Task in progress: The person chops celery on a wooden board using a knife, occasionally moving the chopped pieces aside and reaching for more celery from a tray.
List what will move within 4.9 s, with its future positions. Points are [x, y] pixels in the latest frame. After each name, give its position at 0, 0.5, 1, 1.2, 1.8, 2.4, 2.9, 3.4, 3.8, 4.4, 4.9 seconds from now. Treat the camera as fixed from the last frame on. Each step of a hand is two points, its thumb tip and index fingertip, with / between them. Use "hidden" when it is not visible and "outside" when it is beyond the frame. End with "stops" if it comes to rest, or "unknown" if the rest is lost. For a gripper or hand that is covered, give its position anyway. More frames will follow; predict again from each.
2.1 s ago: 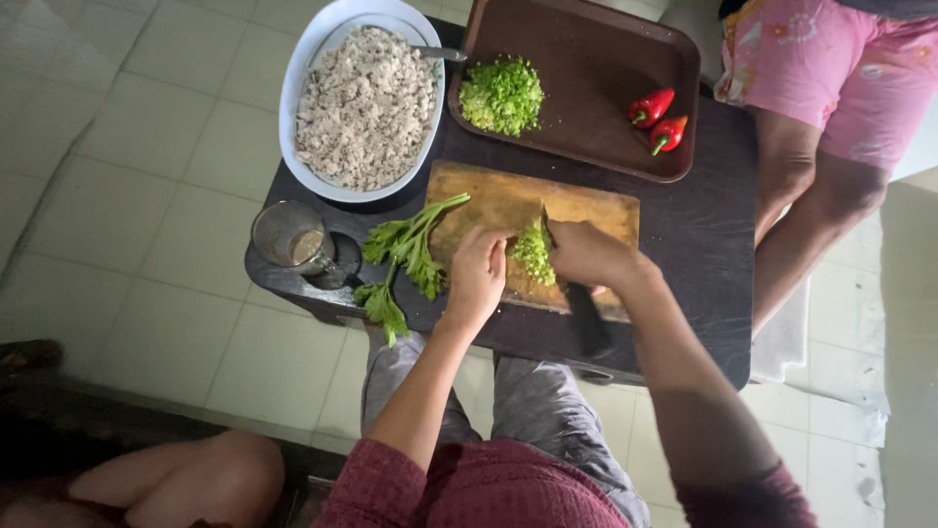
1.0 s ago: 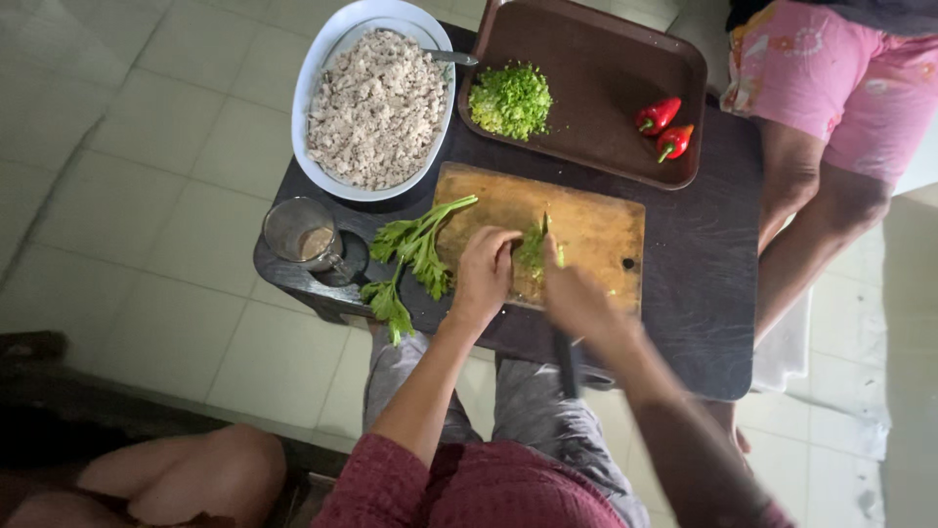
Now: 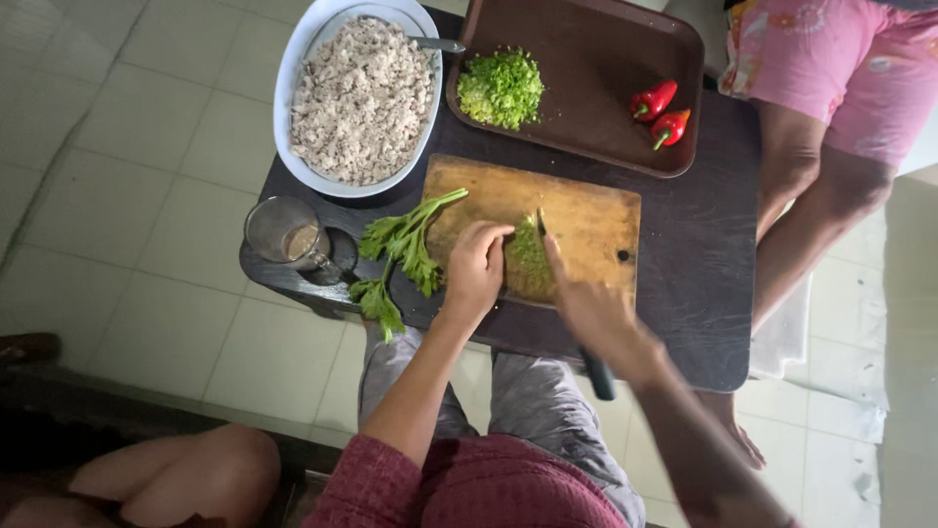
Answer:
black-handled kitchen knife: [570, 304] [578, 311] [616, 308] [577, 304] [575, 268] [549, 283] [553, 315] [561, 316] [553, 318] [578, 300] [609, 296]
small pile of minced celery: [528, 251] [528, 251] [551, 253] [550, 254] [536, 246] [528, 253] [528, 253] [528, 253] [528, 253] [528, 253] [551, 247]
left hand: [499, 238]/[508, 228] [501, 239]/[511, 230] [562, 287]/[532, 206] [554, 267]/[547, 215] [529, 263]/[504, 228] [492, 247]/[504, 229] [493, 247]/[507, 230] [491, 247]/[505, 229] [490, 250]/[506, 233] [491, 249]/[504, 231] [505, 251]/[526, 228]
right hand: [565, 299]/[550, 240] [574, 281]/[555, 230] [611, 302]/[608, 240] [574, 292]/[573, 234] [555, 235]/[537, 210] [543, 264]/[537, 231] [545, 296]/[535, 240] [550, 296]/[543, 241] [548, 300]/[537, 240] [561, 285]/[541, 238] [595, 277]/[596, 225]

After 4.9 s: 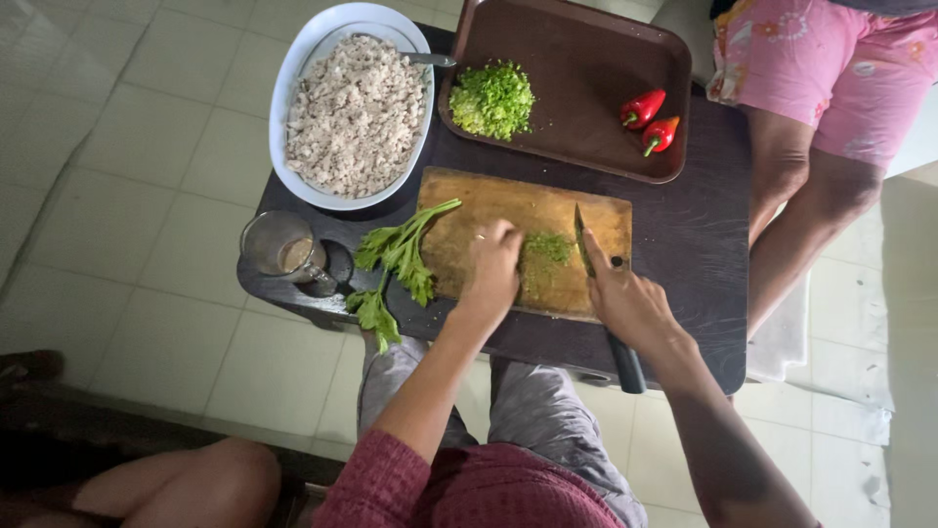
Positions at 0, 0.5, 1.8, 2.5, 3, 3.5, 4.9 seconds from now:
black-handled kitchen knife: [605, 299] [569, 288] [554, 307] [571, 303] [571, 294] [555, 305] [573, 289]
small pile of minced celery: [545, 252] [522, 257] stops
left hand: [501, 257]/[521, 234] [476, 250]/[491, 233] [480, 253]/[496, 233] [477, 245]/[483, 228] [496, 254]/[518, 238] [470, 255]/[490, 235] [478, 246]/[491, 231]
right hand: [590, 281]/[590, 230] [556, 262]/[537, 220] [532, 284]/[527, 233] [559, 280]/[538, 230] [563, 274]/[552, 228] [556, 288]/[540, 233] [561, 283]/[547, 237]

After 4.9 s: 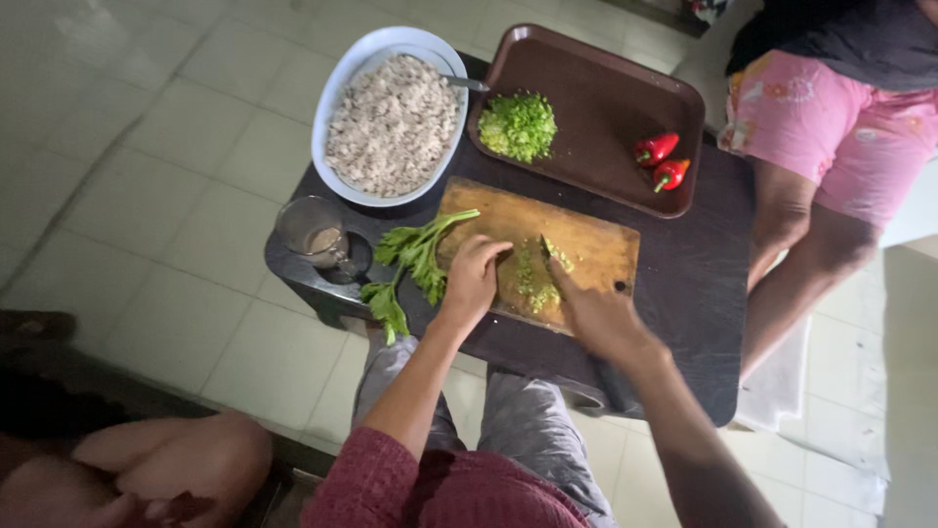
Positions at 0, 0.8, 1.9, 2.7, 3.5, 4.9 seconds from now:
black-handled kitchen knife: [579, 309] [595, 288] [567, 321] [543, 321] [582, 316] hidden
right hand: [568, 302]/[559, 258] [590, 271]/[584, 223] [567, 314]/[553, 257] [549, 305]/[556, 261] [574, 305]/[565, 255] [561, 321]/[548, 285]

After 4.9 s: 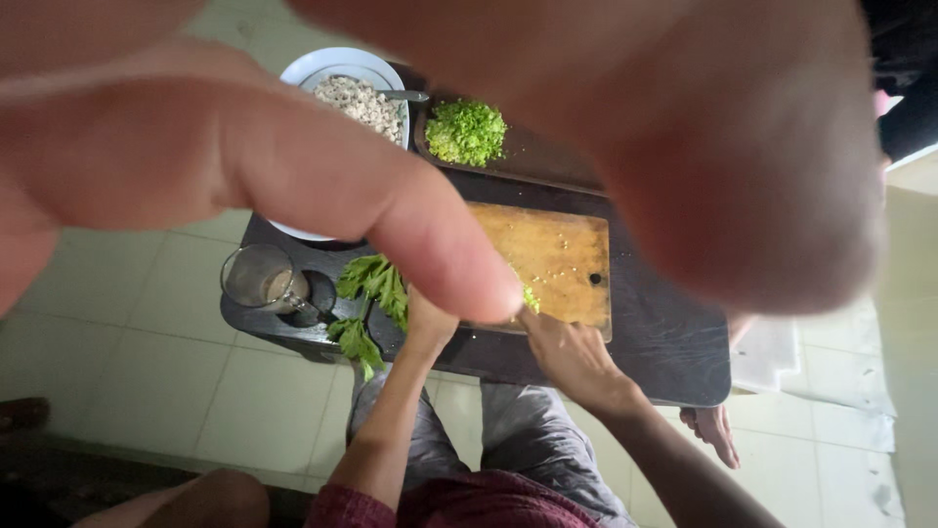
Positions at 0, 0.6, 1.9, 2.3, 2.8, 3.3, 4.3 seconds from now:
black-handled kitchen knife: hidden [541, 326] [548, 332] [546, 338] [566, 329] [573, 337] [593, 334]
small pile of minced celery: [529, 298] [529, 298] [529, 298] [529, 298] [508, 289] stops
left hand: [463, 279]/[462, 271] [461, 273]/[467, 266] [474, 276]/[478, 263] [472, 277]/[475, 265] [497, 278]/[495, 246] [539, 343]/[549, 288] [557, 341]/[559, 301]
right hand: [534, 332]/[517, 297] [541, 329]/[515, 284] [538, 320]/[524, 275] [535, 326]/[519, 274] [552, 326]/[558, 283] [559, 326]/[563, 301] [597, 332]/[585, 316]

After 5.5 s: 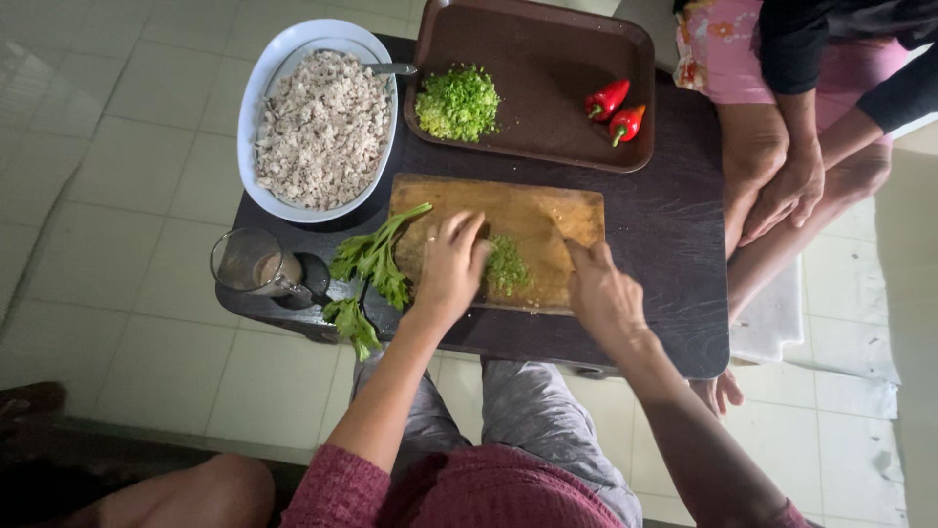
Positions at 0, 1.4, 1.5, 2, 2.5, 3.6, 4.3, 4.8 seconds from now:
black-handled kitchen knife: [594, 286] [557, 291] [569, 293] [581, 293] [572, 271] [530, 308] [538, 305] [545, 309]
left hand: [485, 251]/[484, 215] [474, 264]/[471, 245] [473, 286]/[462, 263] [548, 293]/[523, 262] [485, 236]/[476, 234] [469, 255]/[474, 244] stops
right hand: [579, 272]/[574, 240] [555, 293]/[547, 256] [561, 289]/[563, 262] [574, 293]/[577, 262] [557, 260]/[544, 231] [532, 308]/[522, 259] [537, 305]/[520, 252] [551, 309]/[524, 254]

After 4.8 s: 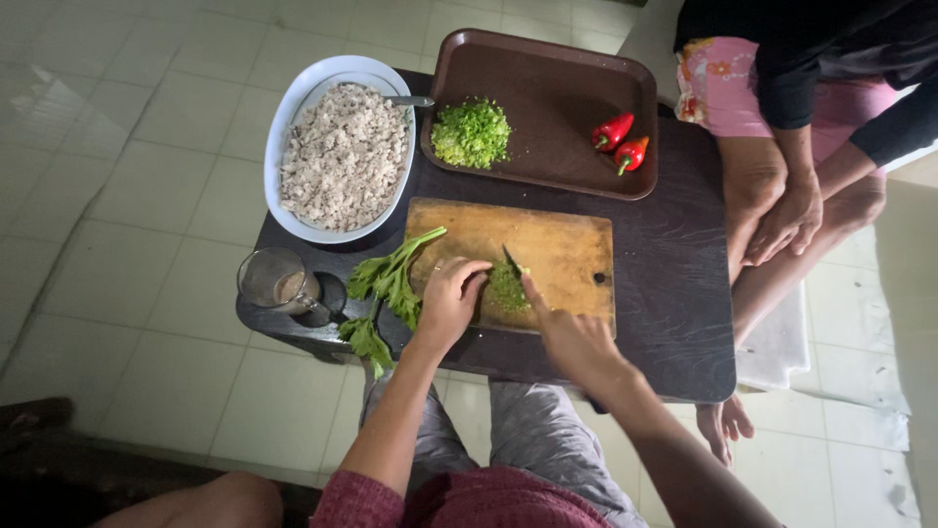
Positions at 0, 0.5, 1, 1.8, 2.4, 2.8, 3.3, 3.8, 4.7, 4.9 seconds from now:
black-handled kitchen knife: [553, 326] [561, 328] [575, 312] [561, 301] [563, 316] [563, 309] [570, 306] [583, 284] [561, 292] [556, 305]
left hand: [483, 278]/[487, 266] [482, 278]/[485, 266] [480, 277]/[482, 266] [481, 276]/[480, 269] [480, 276]/[480, 268] [482, 277]/[480, 270] [483, 278]/[483, 272] [483, 280]/[479, 268] [492, 265]/[488, 257] [495, 263]/[492, 258]
right hand: [559, 326]/[533, 273] [564, 327]/[527, 274] [577, 314]/[535, 263] [563, 308]/[512, 270] [566, 322]/[519, 278] [571, 308]/[512, 275] [577, 312]/[516, 272] [595, 287]/[538, 248] [554, 300]/[541, 250] [555, 329]/[541, 270]

